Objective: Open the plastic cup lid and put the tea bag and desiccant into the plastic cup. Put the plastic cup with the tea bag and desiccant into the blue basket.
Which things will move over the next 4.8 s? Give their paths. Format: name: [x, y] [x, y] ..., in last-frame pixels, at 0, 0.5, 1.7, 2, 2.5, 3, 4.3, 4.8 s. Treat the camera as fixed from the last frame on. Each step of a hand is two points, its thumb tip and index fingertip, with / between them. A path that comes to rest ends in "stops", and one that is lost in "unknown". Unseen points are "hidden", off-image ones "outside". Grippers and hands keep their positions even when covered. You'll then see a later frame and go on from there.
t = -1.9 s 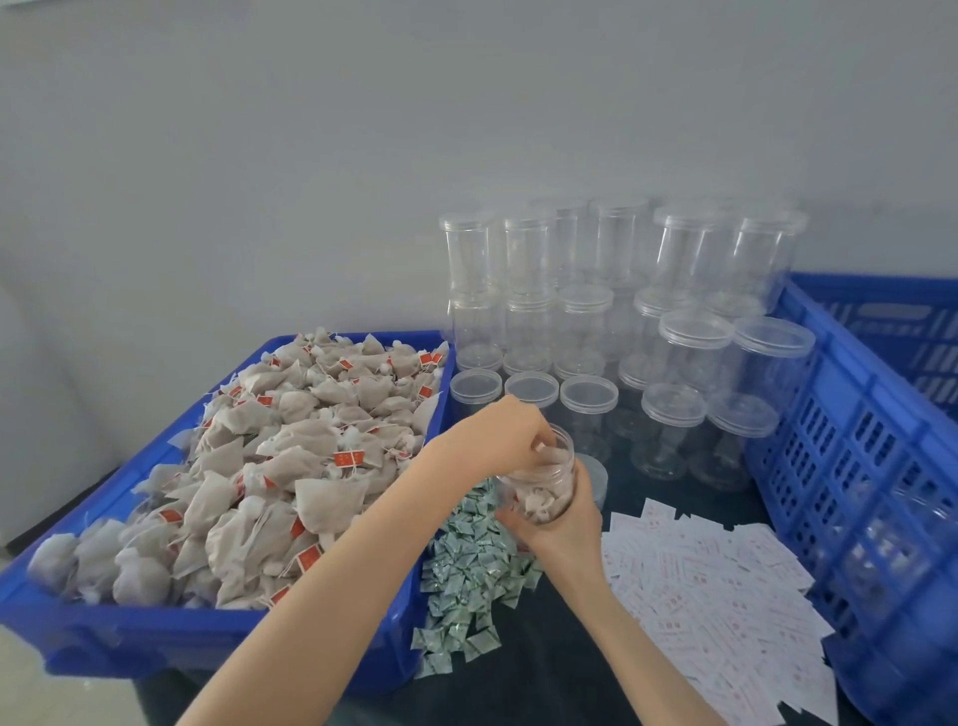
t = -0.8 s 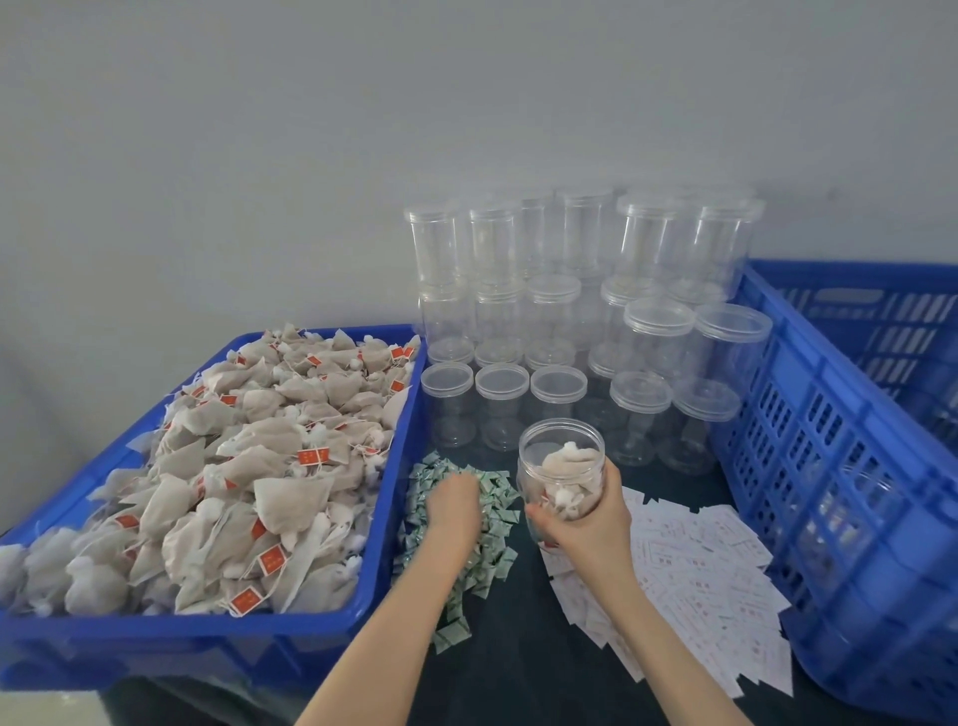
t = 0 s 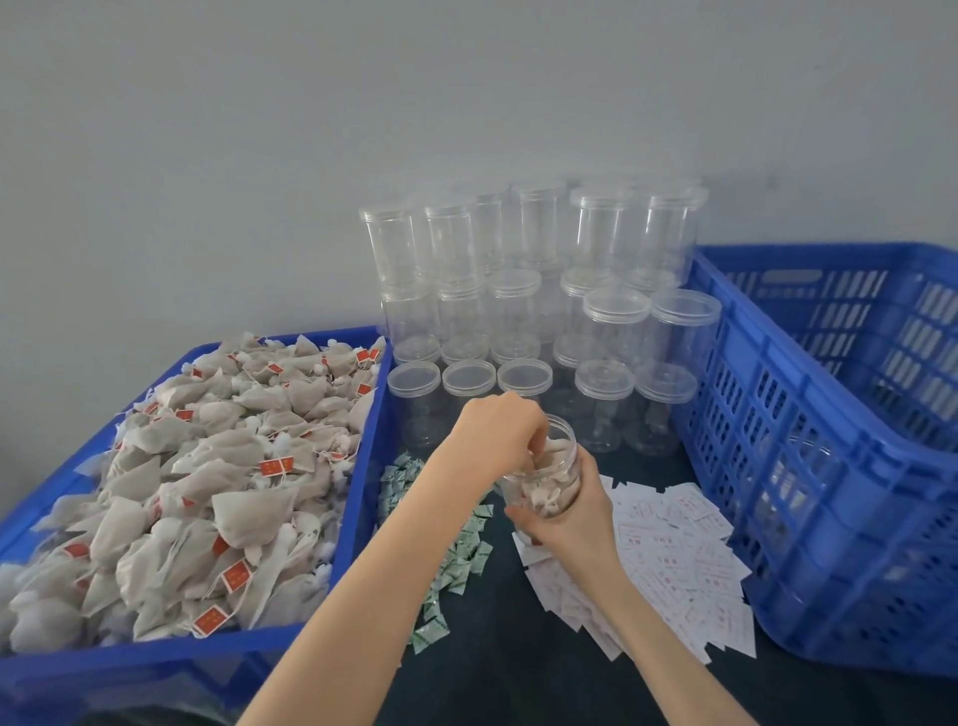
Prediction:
clear plastic cup: [542, 470] [608, 458] [637, 450] [618, 447] [618, 442] [620, 405] [807, 340] hidden
white paper label: hidden hidden [572, 421] [609, 424] [605, 436] [609, 381] hidden hidden
white tea bag: [552, 460] [616, 451] [646, 442] [637, 440] [634, 432] [637, 381] hidden hidden
left hand: [522, 447]/[539, 447] [565, 397]/[574, 395] [559, 423]/[560, 413] [603, 428]/[591, 394] [613, 406]/[604, 385] [649, 417]/[617, 353] [709, 346]/[734, 344] [718, 340]/[745, 334]
right hand: [501, 514]/[548, 450] [571, 501]/[618, 442] [598, 491]/[650, 434] [580, 489]/[628, 429] [580, 486]/[623, 427] [622, 404]/[648, 349] [764, 328]/[827, 287] unknown

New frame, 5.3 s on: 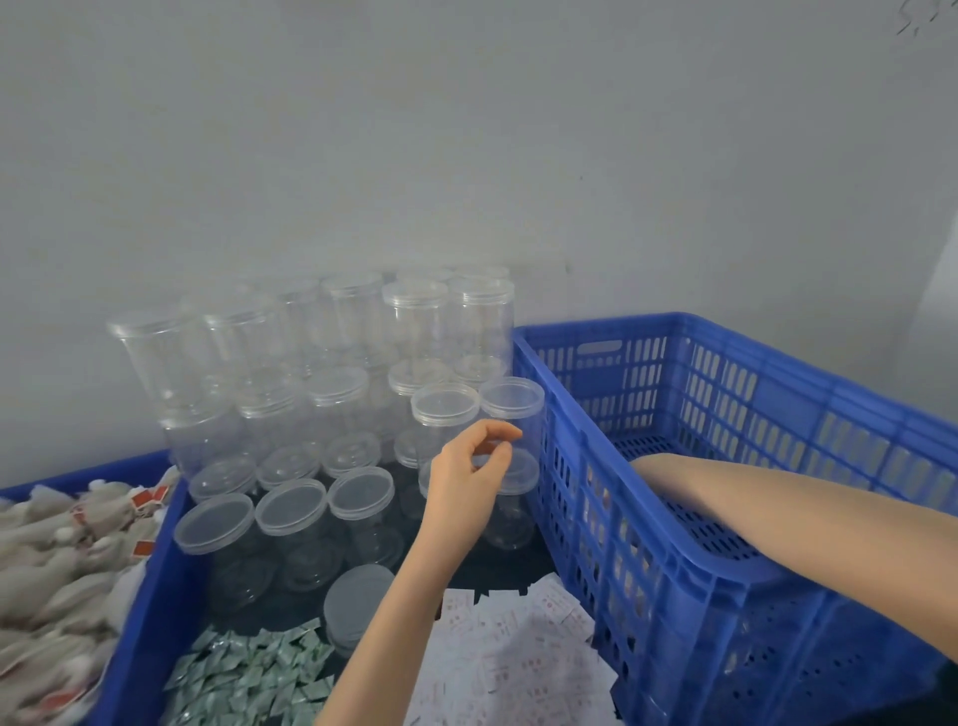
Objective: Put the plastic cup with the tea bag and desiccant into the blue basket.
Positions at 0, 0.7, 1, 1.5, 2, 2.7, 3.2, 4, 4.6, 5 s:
clear plastic cup: [445, 434] [445, 434] [445, 434] [444, 441] [404, 455] [334, 615] [348, 579] [365, 562] [351, 566] [352, 565]
clear plastic lid: [445, 403] [445, 403] [445, 403] [445, 403] [402, 408] [326, 527] [329, 526] [335, 539] [322, 539] [322, 541]
left hand: [502, 441]/[521, 434] [423, 455]/[404, 425] [451, 446]/[387, 413] [463, 454]/[408, 419] [418, 488]/[391, 435] [358, 551]/[348, 478] [391, 537]/[321, 483] [345, 586]/[338, 472] [351, 570]/[327, 468] [352, 580]/[336, 467]
right hand: [613, 506]/[611, 512] [494, 381]/[504, 367] [423, 460]/[429, 443] [447, 469]/[444, 455] [378, 483]/[417, 414] [307, 638]/[322, 528] [305, 594]/[352, 529] [319, 612]/[378, 517] [308, 622]/[368, 514] [306, 618]/[366, 515]

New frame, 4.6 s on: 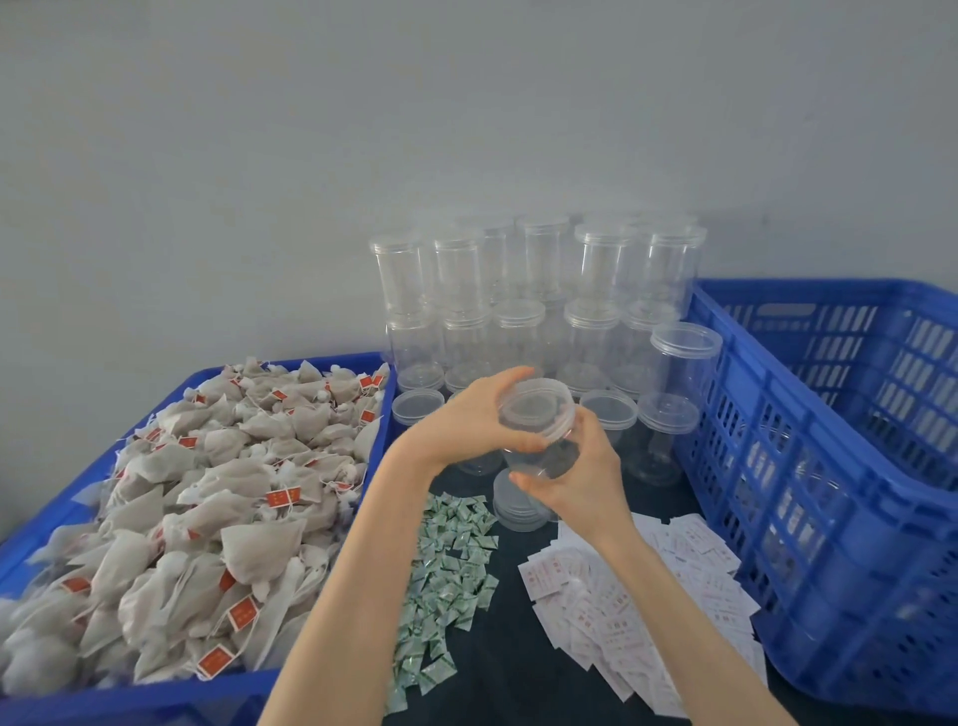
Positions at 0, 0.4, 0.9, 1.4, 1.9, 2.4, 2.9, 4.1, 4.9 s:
clear plastic cup: [540, 443] [540, 443] [540, 444] [543, 445] [595, 447] [587, 454] [549, 458] [410, 523] [387, 519]
clear plastic lid: [536, 407] [536, 409] [533, 408] [537, 406] [509, 451] [530, 474] [515, 482] stops
white tea bag: hidden hidden hidden hidden hidden hidden hidden [310, 457] [380, 406]
left hand: [552, 437]/[531, 364] [550, 447]/[537, 365] [557, 438]/[513, 381] [568, 430]/[516, 377] [529, 469]/[483, 433] [552, 483]/[517, 463] [488, 428]/[488, 406] [286, 452]/[302, 439] [357, 386]/[382, 390]
right hand: [508, 474]/[554, 409] [505, 472]/[552, 411] [507, 475]/[560, 412] [510, 477]/[561, 418] [555, 465]/[610, 422] [552, 481]/[600, 427] [513, 485]/[559, 432] [385, 563]/[428, 480] [363, 557]/[406, 472]

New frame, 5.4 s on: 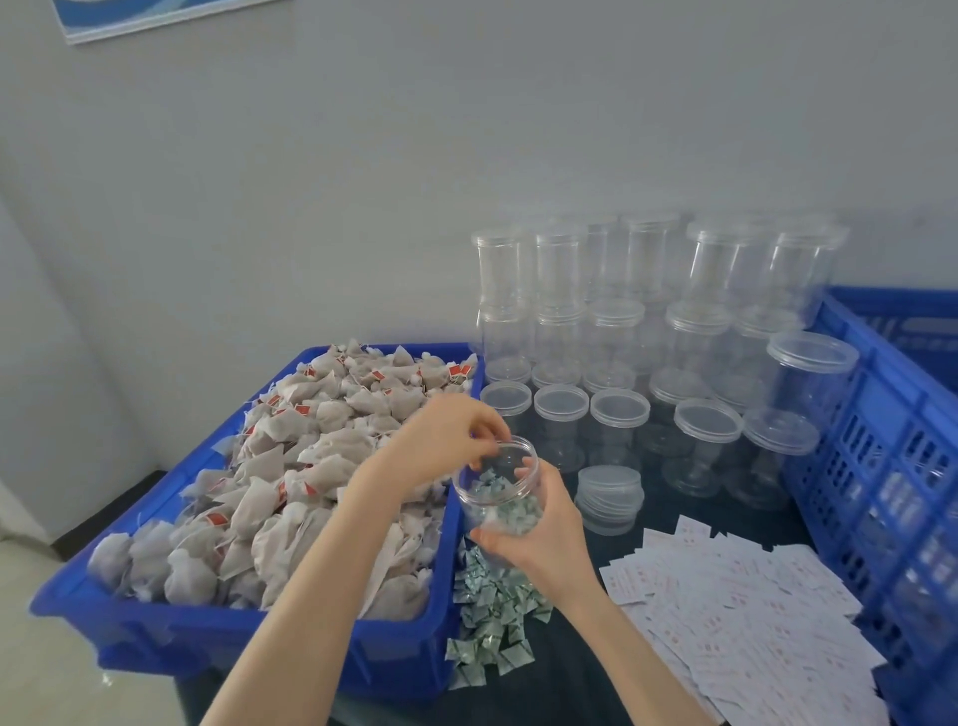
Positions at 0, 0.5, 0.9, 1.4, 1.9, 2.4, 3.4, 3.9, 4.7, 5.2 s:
clear plastic cup: [500, 497] [485, 498] [480, 497] [480, 496] [510, 486] [515, 490] [508, 500] [507, 502] [501, 509] [528, 520]
white tea bag: hidden hidden [379, 391] [453, 372] [511, 483] [526, 516] hidden hidden hidden hidden
white tea bag: hidden hidden hidden hidden hidden hidden [514, 462] [512, 528] hidden hidden
white tea bag: hidden hidden hidden hidden hidden hidden hidden hidden [453, 413] [538, 532]
left hand: [491, 442]/[511, 442] [347, 434]/[360, 428] [344, 375]/[370, 368] [435, 347]/[450, 344] [504, 459]/[522, 471] [378, 425]/[392, 414] [510, 467]/[522, 451] [371, 457]/[383, 453] [445, 399]/[454, 401] [513, 474]/[532, 471]
right hand: [469, 539]/[512, 462] [454, 541]/[497, 460] [446, 542]/[492, 462] [448, 542]/[490, 467] [470, 533]/[508, 456] [480, 539]/[525, 464] [469, 542]/[509, 466] [477, 553]/[520, 475] [467, 559]/[511, 481] [497, 559]/[532, 495]

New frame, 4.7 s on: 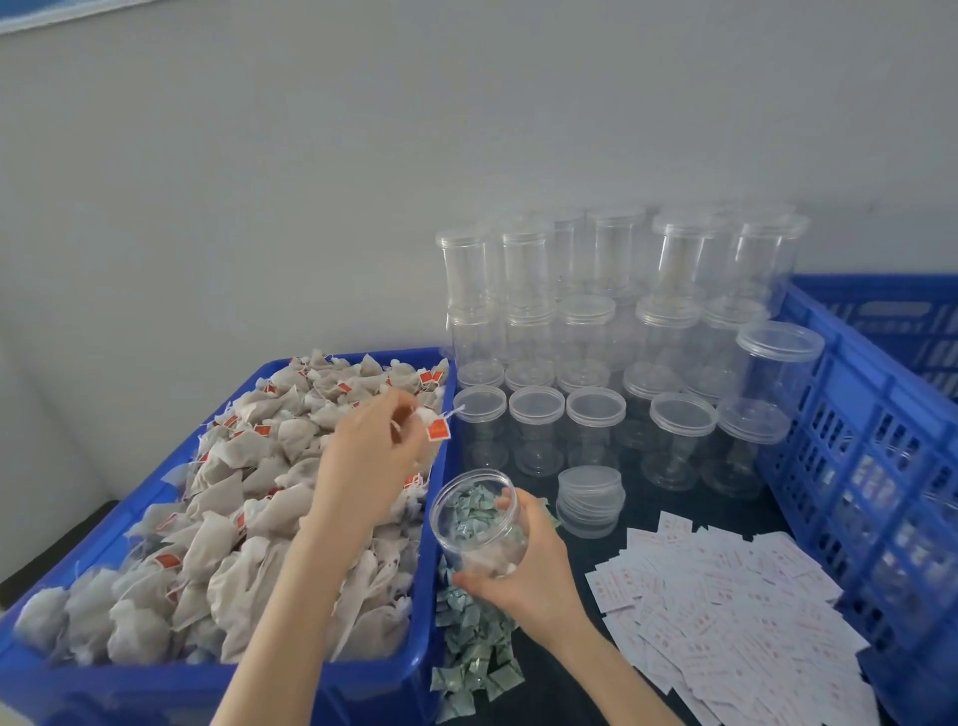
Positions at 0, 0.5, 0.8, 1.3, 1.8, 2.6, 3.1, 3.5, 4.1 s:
clear plastic cup: [481, 525] [509, 534] [508, 529] [505, 526] [492, 526] [573, 552] [604, 579] [588, 590] [589, 588]
white tea bag: [424, 428] [521, 546] [519, 541] [515, 537] [502, 539] hidden hidden hidden hidden
white tea bag: hidden hidden hidden hidden [421, 431] [581, 547] [616, 573] [601, 586] [603, 586]
left hand: [414, 414]/[424, 415] [491, 487]/[510, 483] [418, 469]/[425, 459] [393, 464]/[393, 440] [391, 433]/[407, 426] [537, 512]/[562, 474] [530, 549]/[531, 541] [543, 543]/[533, 545] [537, 503]/[537, 500]
right hand: [447, 584]/[489, 495] [479, 579]/[512, 508] [471, 583]/[514, 505] [468, 581]/[514, 498] [460, 581]/[497, 502] [532, 588]/[573, 523] [566, 623]/[618, 546] [546, 638]/[601, 554] [543, 633]/[599, 557]

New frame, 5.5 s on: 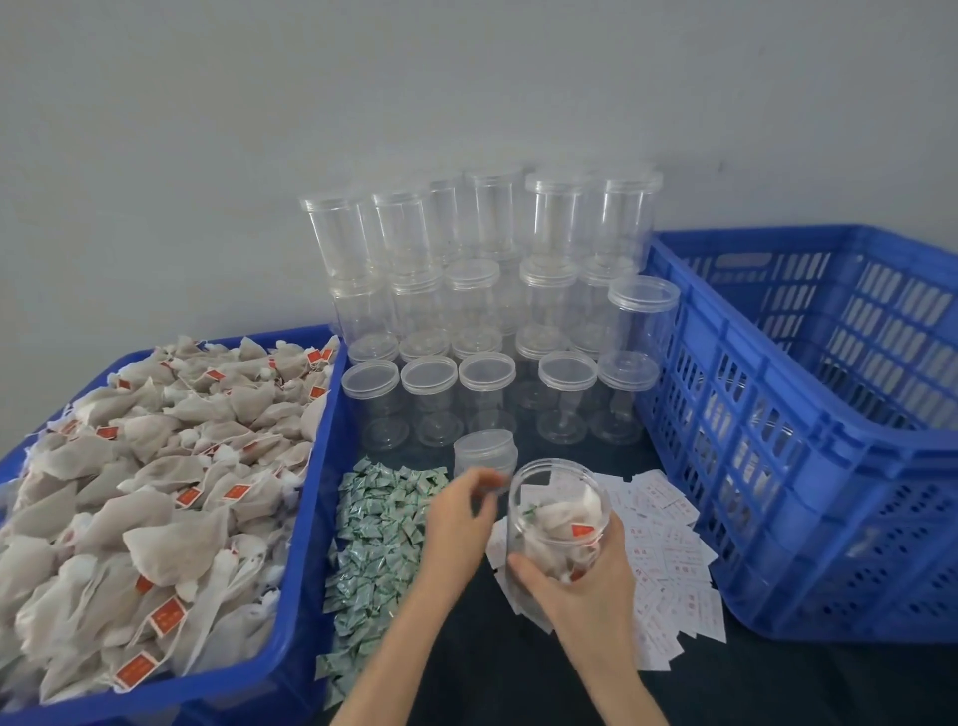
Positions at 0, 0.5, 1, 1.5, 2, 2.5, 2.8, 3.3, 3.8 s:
clear plastic cup: [558, 522] [596, 520] [610, 513] [614, 512] [596, 517] [574, 509] [572, 507] [564, 507] [520, 468]
green desiccant packet: [534, 519] [572, 516] [586, 511] [588, 510] [574, 516] hidden hidden hidden hidden
white paper label: hidden hidden hidden hidden [517, 447] [567, 482] [561, 500] [550, 502] [521, 459]
white tea bag: [570, 521] [608, 518] [622, 512] [626, 511] [610, 513] [590, 508] [588, 504] [579, 501] [542, 456]
left hand: [494, 495]/[507, 483] [549, 526]/[542, 533] [559, 526]/[557, 523] [558, 525]/[556, 522] [529, 448]/[522, 438] [570, 483]/[584, 496] [555, 467]/[578, 477] [531, 479]/[540, 493] [537, 508]/[506, 426]
right hand: [501, 569]/[568, 500] [543, 569]/[607, 497] [557, 558]/[622, 490] [559, 558]/[622, 490] [545, 566]/[604, 493] [518, 558]/[581, 476] [520, 563]/[572, 488] [516, 557]/[567, 482] [506, 525]/[527, 425]

